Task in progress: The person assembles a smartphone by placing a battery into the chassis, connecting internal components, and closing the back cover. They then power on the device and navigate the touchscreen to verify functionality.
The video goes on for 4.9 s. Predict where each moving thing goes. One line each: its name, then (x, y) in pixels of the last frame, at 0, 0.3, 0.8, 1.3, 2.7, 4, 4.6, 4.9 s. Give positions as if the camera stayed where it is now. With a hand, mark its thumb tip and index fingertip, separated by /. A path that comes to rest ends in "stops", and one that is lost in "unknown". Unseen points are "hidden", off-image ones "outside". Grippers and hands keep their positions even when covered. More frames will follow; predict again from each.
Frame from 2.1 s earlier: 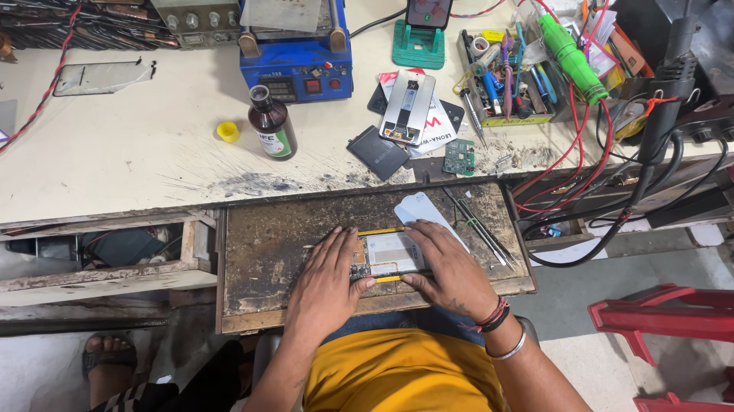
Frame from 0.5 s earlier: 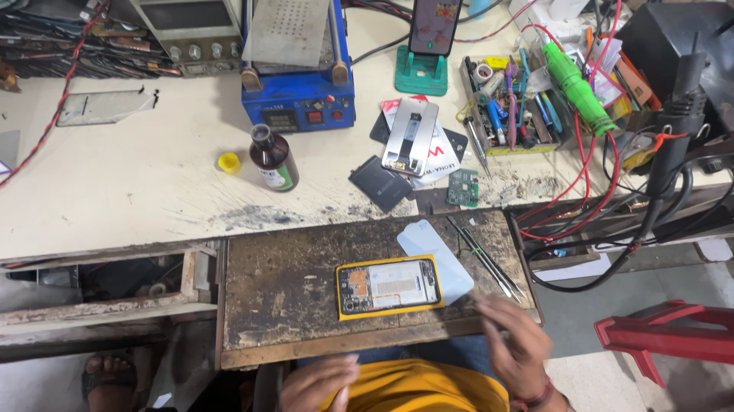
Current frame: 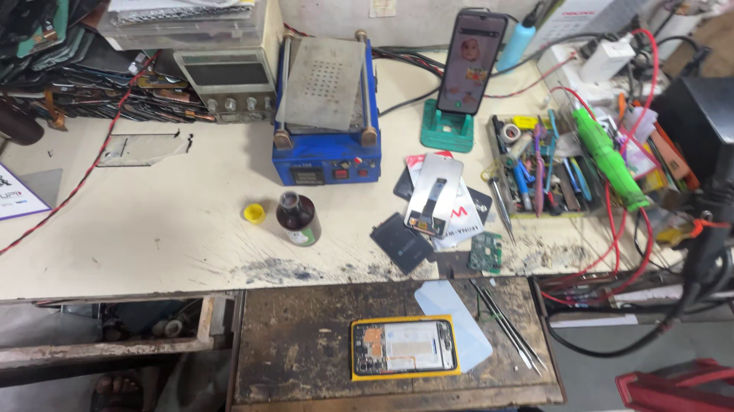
open smartphone chassis: (404, 348) (404, 348) (404, 348) (404, 348) (404, 348) outside outside outside

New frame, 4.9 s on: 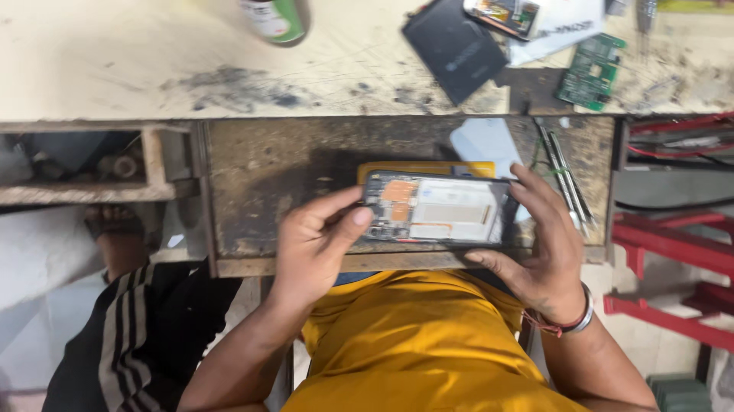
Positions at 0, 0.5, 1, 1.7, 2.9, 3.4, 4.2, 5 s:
open smartphone chassis: (438, 209) (434, 211) (446, 215) (429, 215) (396, 221) (399, 216) stops
phone display panel with flex cable: (507, 15) (507, 15) (507, 15) (507, 15) (507, 15) (507, 15) outside outside
left hand: (365, 214)/(367, 189) (363, 212)/(364, 186) (371, 217)/(377, 188) (384, 221)/(389, 147) (369, 237)/(375, 157) (373, 230)/(378, 156) stops
right hand: (471, 254)/(517, 185) (525, 211)/(512, 203) (538, 223)/(513, 211) (483, 263)/(480, 259) (567, 90)/(598, 45) (452, 4)/outside outside outside

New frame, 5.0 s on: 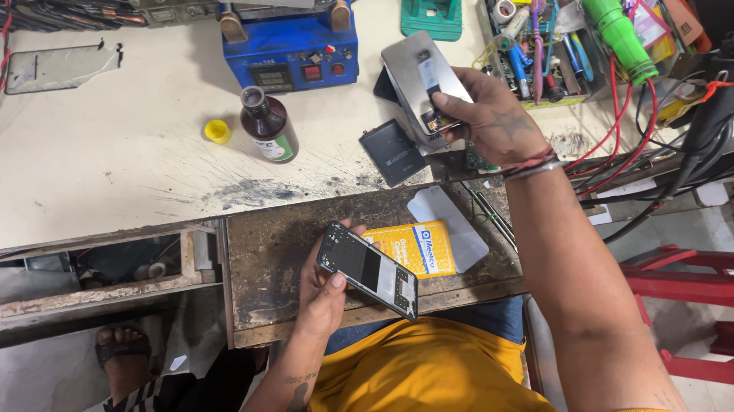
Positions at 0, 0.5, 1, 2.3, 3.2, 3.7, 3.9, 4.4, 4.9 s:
phone display panel with flex cable: (427, 84) (414, 85) (422, 78) (458, 230) (441, 244) (411, 241) (406, 244) (402, 247) (393, 247)
left hand: (344, 276)/(343, 223) (341, 278)/(336, 224) (341, 278)/(336, 225) (334, 290)/(328, 217) (344, 292)/(331, 218) (367, 295)/(345, 226) (370, 293)/(344, 224) stops
right hand: (437, 99)/(429, 77) (421, 110)/(442, 78) (432, 96)/(431, 91) (479, 276)/(456, 225) (449, 299)/(445, 239) (432, 295)/(421, 236) (428, 295)/(421, 235) (422, 300)/(418, 233) (411, 303)/(411, 225)

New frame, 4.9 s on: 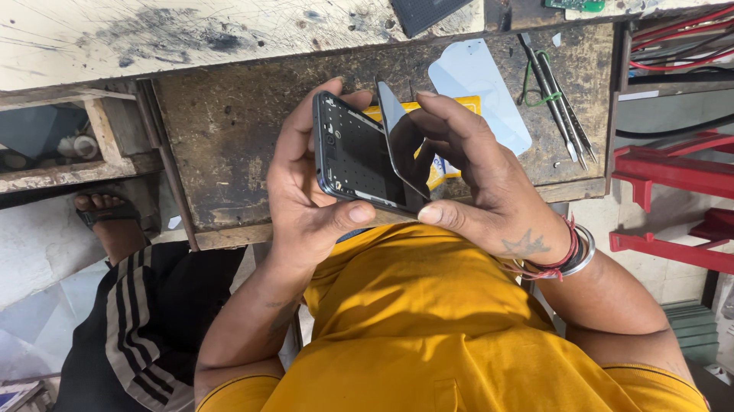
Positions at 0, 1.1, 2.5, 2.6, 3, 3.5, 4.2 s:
open smartphone chassis: (361, 158) (349, 149) (371, 143) (379, 130) (377, 119) (340, 148) (354, 150)
phone display panel with flex cable: (404, 143) (390, 141) (367, 130) (376, 123) hidden hidden hidden
left hand: (370, 209)/(328, 96) (376, 197)/(336, 96) (305, 119)/(316, 90) (310, 119)/(320, 90) (347, 160)/(344, 131) (323, 191)/(349, 108) (331, 181)/(365, 116)
right hand: (421, 220)/(433, 102) (406, 226)/(419, 92) (456, 170)/(436, 142) (454, 164)/(450, 133) (461, 167)/(438, 145) (444, 196)/(462, 142) (438, 195)/(439, 173)

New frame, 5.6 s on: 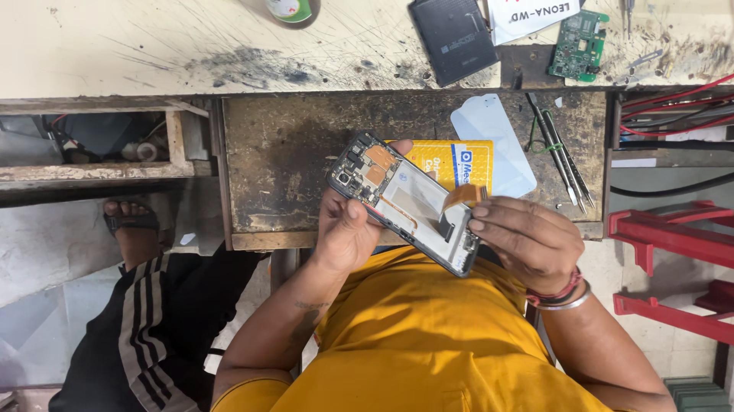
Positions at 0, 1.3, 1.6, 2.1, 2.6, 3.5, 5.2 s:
open smartphone chassis: (404, 204) (413, 207) (413, 205) (408, 203) (413, 207) (392, 208) (407, 219)
left hand: (352, 206)/(384, 154) (413, 249)/(418, 184) (416, 248)/(418, 189) (412, 249)/(418, 183) (414, 254)/(416, 188) (390, 252)/(389, 173) (372, 253)/(396, 177)
right hand: (470, 232)/(476, 217) (435, 224)/(421, 199) (446, 233)/(421, 201) (451, 243)/(423, 199) (448, 249)/(425, 203) (420, 256)/(416, 205) (444, 282)/(421, 224)

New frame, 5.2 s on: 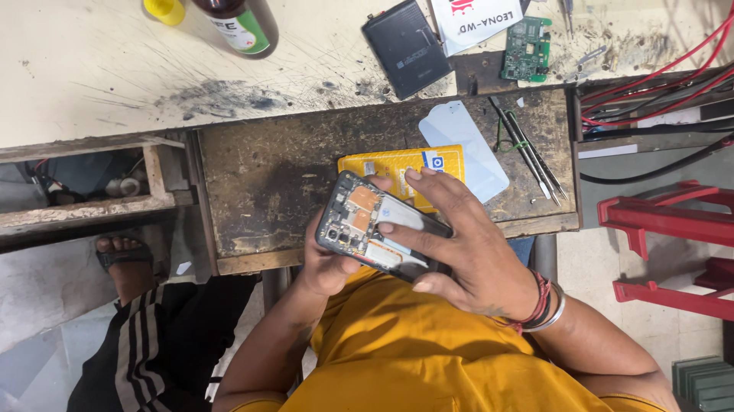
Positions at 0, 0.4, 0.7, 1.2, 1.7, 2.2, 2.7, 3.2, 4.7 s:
open smartphone chassis: (384, 229) (365, 233) (366, 235) (362, 234) (356, 233) (357, 226) (367, 216) (363, 219) (376, 231)
black phone battery: (407, 49) (407, 49) (407, 49) (407, 49) (397, 39) (452, 106) (407, 233) (395, 235) (393, 252)
left hand: (351, 265)/(371, 189) (328, 269)/(347, 201) (326, 268)/(343, 202) (323, 266)/(341, 201) (315, 266)/(336, 206) (312, 252)/(338, 188) (328, 247)/(359, 175) (332, 251)/(359, 172) (348, 256)/(372, 184)
right hand: (423, 287)/(398, 232) outside outside (627, 373)/(549, 363) (393, 96)/(424, 58) (475, 122)/(460, 100) (438, 227)/(418, 201) (420, 236)/(413, 200) (404, 254)/(381, 206)

